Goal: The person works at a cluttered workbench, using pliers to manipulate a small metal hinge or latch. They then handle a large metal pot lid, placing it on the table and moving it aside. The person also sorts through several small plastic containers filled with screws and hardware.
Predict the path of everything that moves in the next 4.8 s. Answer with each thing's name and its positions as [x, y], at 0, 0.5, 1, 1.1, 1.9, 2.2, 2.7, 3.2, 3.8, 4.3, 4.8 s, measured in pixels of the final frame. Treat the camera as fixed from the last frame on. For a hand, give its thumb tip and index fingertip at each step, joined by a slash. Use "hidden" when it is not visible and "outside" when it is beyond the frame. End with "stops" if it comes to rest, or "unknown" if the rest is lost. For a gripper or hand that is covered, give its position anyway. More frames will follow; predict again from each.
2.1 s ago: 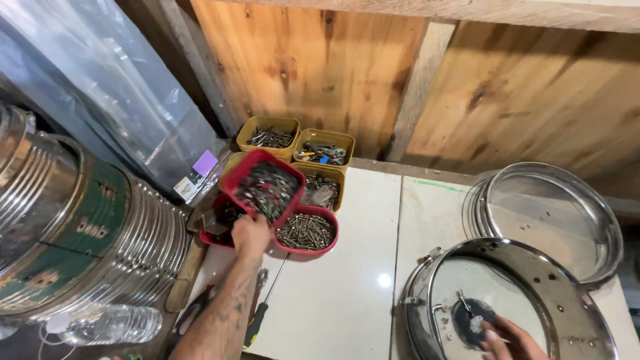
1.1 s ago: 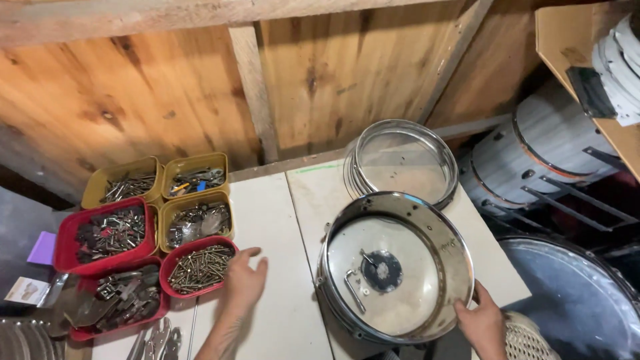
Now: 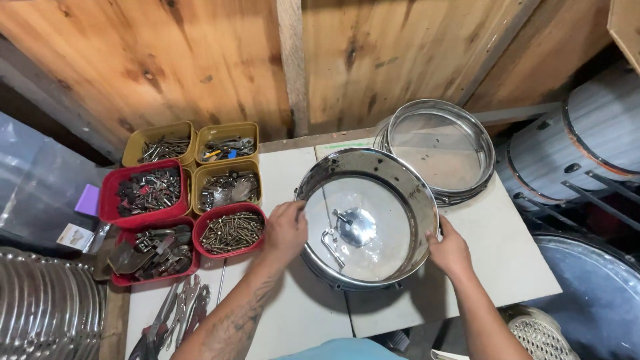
small metal latch: [439, 233] [400, 233] [397, 235] [396, 233] [413, 238] [413, 246] [422, 255] stops
small metal bolt: [341, 217] [341, 217] [358, 219] [362, 219] [395, 223] [405, 237] [428, 249] [442, 254] [438, 247] [435, 246] [432, 247]
left hand: [302, 215]/[306, 206] [325, 222]/[327, 221] [338, 206]/[335, 209] [336, 206]/[334, 207] [388, 213]/[383, 211] [400, 225]/[396, 225] [427, 236]/[421, 233] [442, 244]/[437, 238] [431, 252]/[432, 257] [435, 254]/[433, 257] [428, 254]/[426, 254]
right hand: [427, 235]/[438, 216] [395, 235]/[397, 228] [392, 236]/[393, 231] [392, 237]/[393, 231] [399, 245]/[399, 218] [405, 253]/[405, 233] [417, 263]/[419, 242] [434, 266]/[428, 249] stops

